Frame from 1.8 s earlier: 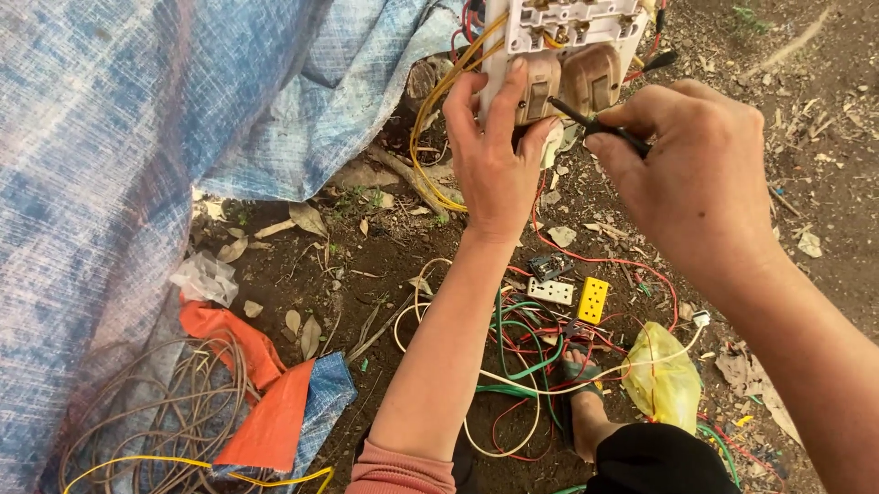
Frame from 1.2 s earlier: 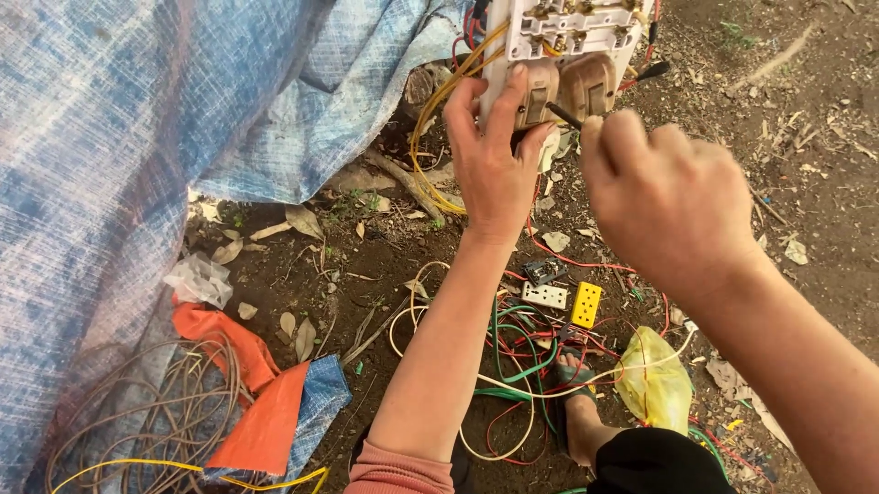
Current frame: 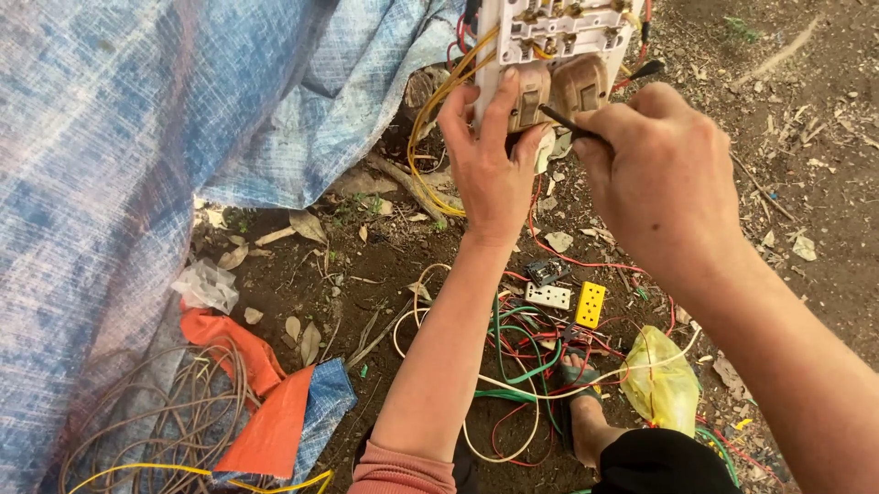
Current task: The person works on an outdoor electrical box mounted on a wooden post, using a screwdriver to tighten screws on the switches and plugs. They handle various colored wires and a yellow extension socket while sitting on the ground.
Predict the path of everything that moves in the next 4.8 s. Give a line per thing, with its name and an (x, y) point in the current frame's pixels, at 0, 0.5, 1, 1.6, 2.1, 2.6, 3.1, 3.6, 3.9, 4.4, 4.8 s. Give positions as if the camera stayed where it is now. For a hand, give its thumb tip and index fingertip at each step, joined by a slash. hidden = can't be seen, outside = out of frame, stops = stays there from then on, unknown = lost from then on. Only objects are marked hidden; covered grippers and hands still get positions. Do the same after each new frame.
black-handled screwdriver: (580, 130) (660, 210) (649, 213) (653, 217) (713, 211) (779, 245) (758, 165) (664, 137) (665, 140) (658, 147) (650, 148)
left hand: (540, 125)/(519, 79) (559, 138)/(508, 85) (556, 145)/(515, 108) (536, 149)/(510, 120) (512, 145)/(495, 112) (466, 179)/(461, 135) (524, 148)/(489, 104) (513, 140)/(474, 75) (514, 135)/(472, 60) (519, 134)/(468, 66) (507, 153)/(459, 69)
right hand: (590, 137)/(584, 119) (671, 232)/(676, 203) (660, 239)/(672, 205) (666, 237)/(673, 209) (724, 237)/(739, 198) (780, 259)/(793, 227) (703, 149)/(713, 134) (617, 134)/(629, 97) (619, 141)/(632, 95) (610, 149)/(629, 94) (598, 160)/(615, 104)

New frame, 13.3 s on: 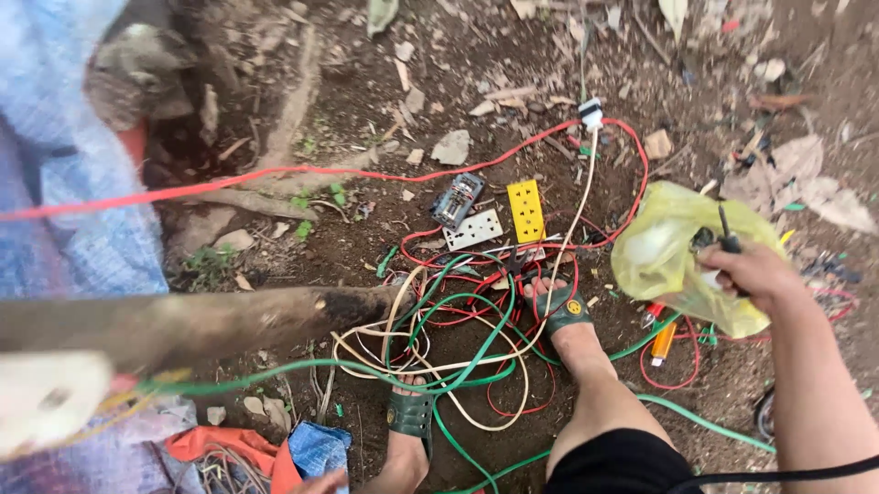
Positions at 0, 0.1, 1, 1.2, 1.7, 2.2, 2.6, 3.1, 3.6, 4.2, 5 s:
black-handled screwdriver: (729, 242) (731, 247) outside outside outside outside outside outside outside outside outside
yellow plastic bag: (680, 257) (678, 256) (721, 267) stops
left hand: (342, 485)/(348, 465) (351, 482)/(347, 441) outside outside outside outside outside (83, 489)/outside outside (26, 491)/outside outside
right hand: (703, 258)/(704, 262) (703, 261)/(703, 267) outside outside outside outside outside outside outside outside outside

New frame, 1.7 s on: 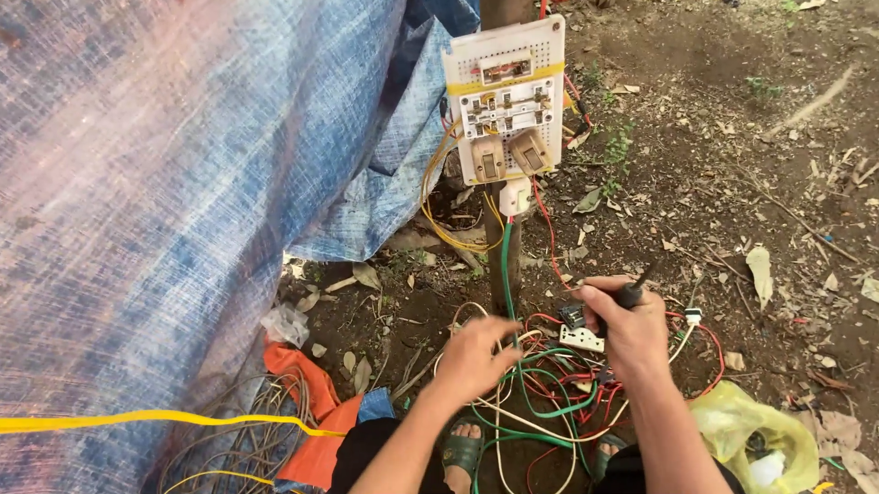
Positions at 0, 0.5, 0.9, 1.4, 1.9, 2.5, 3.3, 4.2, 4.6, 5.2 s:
black-handled screwdriver: (629, 294) (625, 258) (631, 250) (568, 213) (532, 216) (520, 234) (517, 232) (525, 226) (523, 230) (534, 217)
small metal screw: hidden (573, 245) (577, 230) (530, 186) (514, 192) hidden hidden hidden hidden hidden
left hand: (523, 350)/(522, 324) (491, 242)/(489, 227) (502, 228)/(493, 216) (514, 221)/(510, 212) (507, 210)/(509, 204) (502, 212)/(508, 208) (501, 210)/(503, 204) (505, 206)/(505, 200) (511, 206)/(509, 199) (519, 200)/(518, 192)
right hand: (584, 291)/(587, 282) (578, 256)/(584, 247) (587, 240)/(593, 232) (535, 193)/(543, 186) (515, 185)/(519, 188) (503, 202)/(507, 204) (504, 198)/(505, 201) (506, 192)/(509, 200) (502, 199)/(514, 206) (506, 188)/(551, 193)

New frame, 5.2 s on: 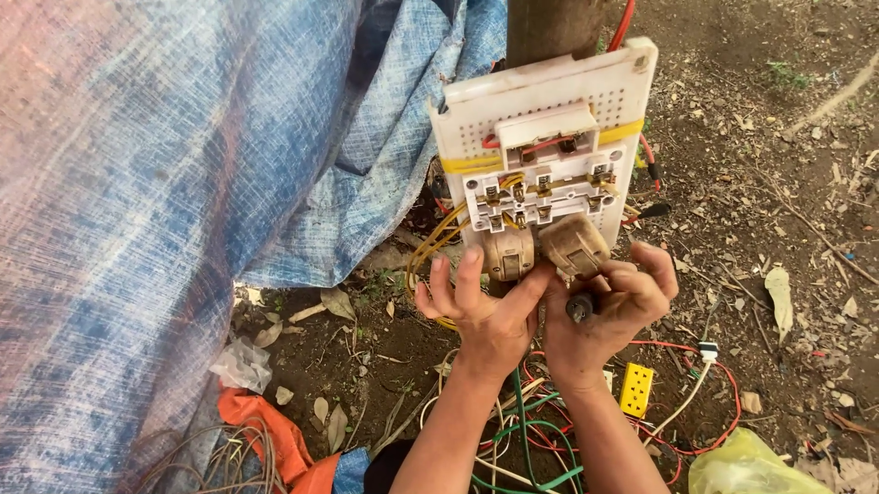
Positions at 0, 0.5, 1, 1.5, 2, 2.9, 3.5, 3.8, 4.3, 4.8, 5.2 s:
black-handled screwdriver: (580, 307) (582, 282) (690, 347) (595, 284) (599, 284) (630, 317) (598, 311) (599, 309) (596, 309) (586, 309) (582, 301)
left hand: (554, 270)/(554, 263) (538, 260)/(529, 275) (545, 250)/(539, 262) (545, 244)/(548, 253) (553, 248)/(551, 250) (545, 236)/(542, 232) stops
right hand: (535, 254)/(609, 278) (529, 258)/(632, 233) (625, 298)/(632, 284) (570, 255)/(613, 203) (569, 253)/(600, 209) (602, 336)/(632, 265) (612, 341)/(619, 294) (612, 343)/(620, 291) (615, 344)/(611, 290) (592, 330)/(632, 326) (591, 319)/(645, 328)

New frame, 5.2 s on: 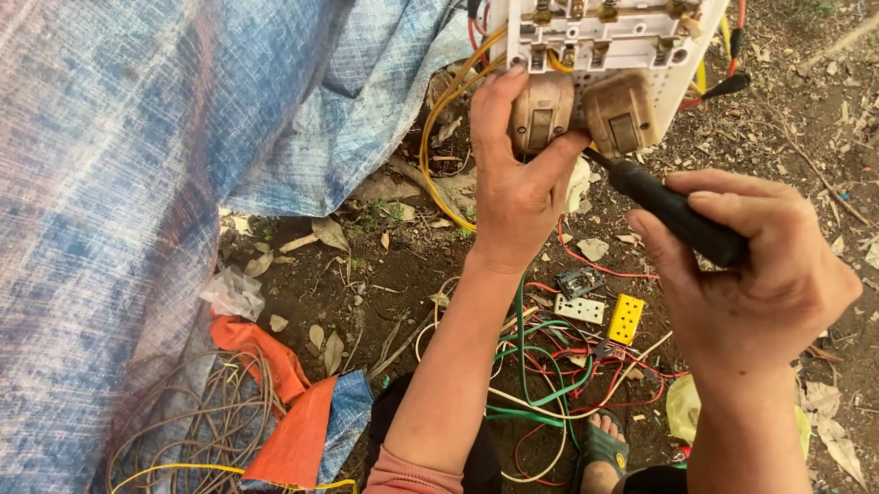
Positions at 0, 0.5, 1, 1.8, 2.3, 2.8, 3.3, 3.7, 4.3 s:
black-handled screwdriver: (637, 185) (640, 194) (650, 200) (643, 210) (631, 201) (623, 197) (625, 196) (618, 201) (623, 205)
left hand: (586, 132)/(594, 126) (585, 132)/(590, 131) (588, 132)/(597, 127) (585, 129)/(584, 105) (594, 129)/(591, 125) (592, 132)/(579, 101) (592, 132)/(588, 117) (590, 130)/(584, 107) (582, 132)/(591, 134)
right hand: (640, 209)/(712, 205) (648, 226)/(686, 227) (653, 220)/(718, 232) (649, 226)/(710, 242) (632, 221)/(677, 231) (626, 224)/(670, 232) (628, 221)/(678, 230) (628, 238)/(645, 217) (635, 241)/(663, 221)

